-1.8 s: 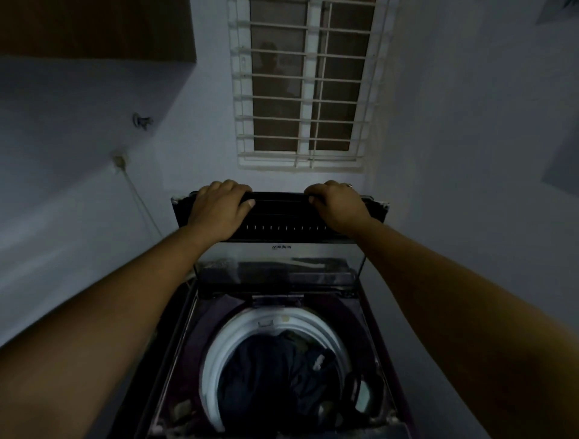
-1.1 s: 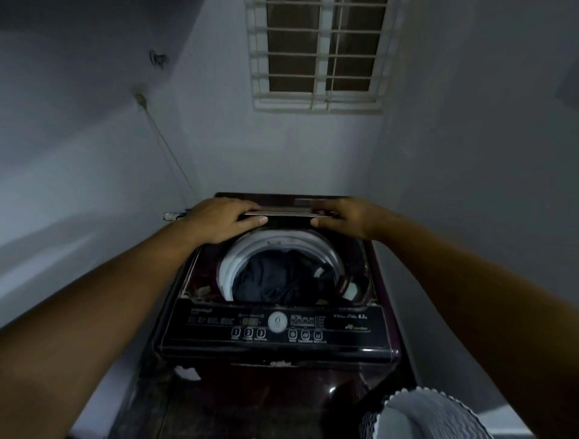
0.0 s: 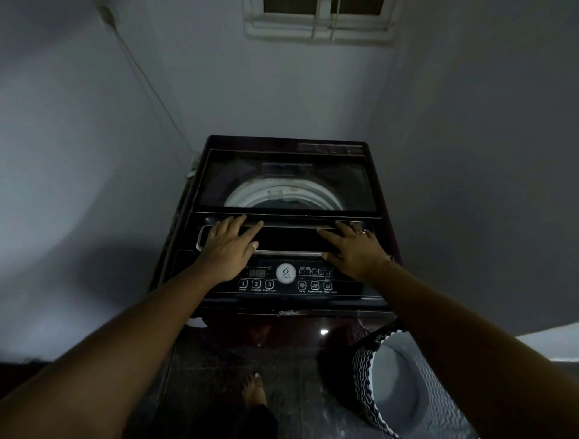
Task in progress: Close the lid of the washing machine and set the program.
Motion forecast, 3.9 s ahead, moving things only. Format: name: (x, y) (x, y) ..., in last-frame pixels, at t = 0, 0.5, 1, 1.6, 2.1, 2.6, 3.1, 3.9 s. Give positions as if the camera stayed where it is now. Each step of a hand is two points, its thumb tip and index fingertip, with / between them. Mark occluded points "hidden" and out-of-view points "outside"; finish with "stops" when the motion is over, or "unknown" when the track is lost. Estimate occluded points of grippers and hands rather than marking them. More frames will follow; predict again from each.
left hand: (256, 242)/(257, 223) (253, 296)/(234, 255) (253, 301)/(235, 257) (254, 336)/(239, 279) (250, 344)/(241, 280) (259, 351)/(245, 284) (265, 353)/(253, 283) (267, 351)/(253, 282)
right hand: (322, 253)/(319, 226) (330, 288)/(343, 253) (327, 289)/(341, 252) (330, 315)/(348, 267) (328, 323)/(348, 267) (331, 328)/(349, 274) (331, 337)/(350, 274) (331, 341)/(349, 274)

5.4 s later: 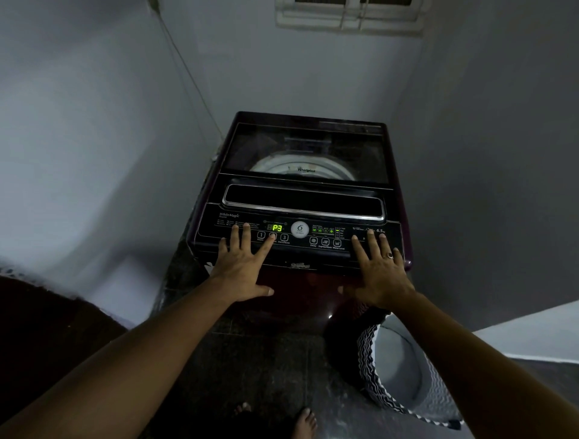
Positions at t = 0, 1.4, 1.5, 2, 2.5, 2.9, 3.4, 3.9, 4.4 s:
left hand: (275, 291)/(271, 231) (279, 276)/(281, 233) (279, 278)/(282, 233) (280, 279)/(283, 234) (282, 276)/(283, 232) (284, 279)/(284, 233) (255, 271)/(245, 223) (258, 290)/(244, 226) (253, 294)/(245, 228)
right hand: (337, 289)/(357, 233) (341, 290)/(357, 235) (341, 290)/(357, 235) (342, 290)/(358, 234) (341, 290)/(357, 234) (342, 290)/(357, 235) (342, 292)/(357, 235) (340, 296)/(357, 240) (343, 301)/(357, 246)

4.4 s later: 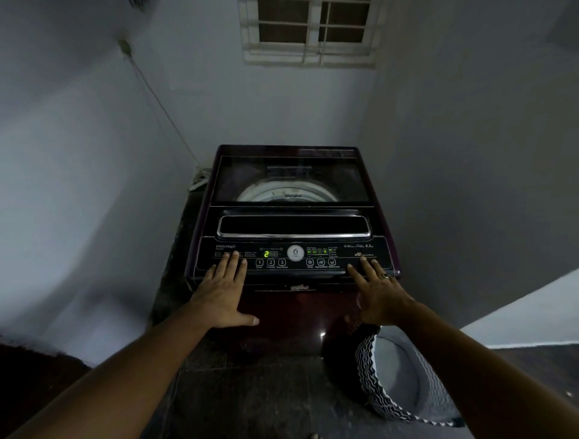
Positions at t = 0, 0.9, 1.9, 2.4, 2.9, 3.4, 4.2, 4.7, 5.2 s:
left hand: (259, 322)/(243, 258) (258, 324)/(244, 259) (261, 325)/(244, 259) (262, 324)/(244, 260) (263, 325)/(244, 260) (267, 325)/(243, 260) stops

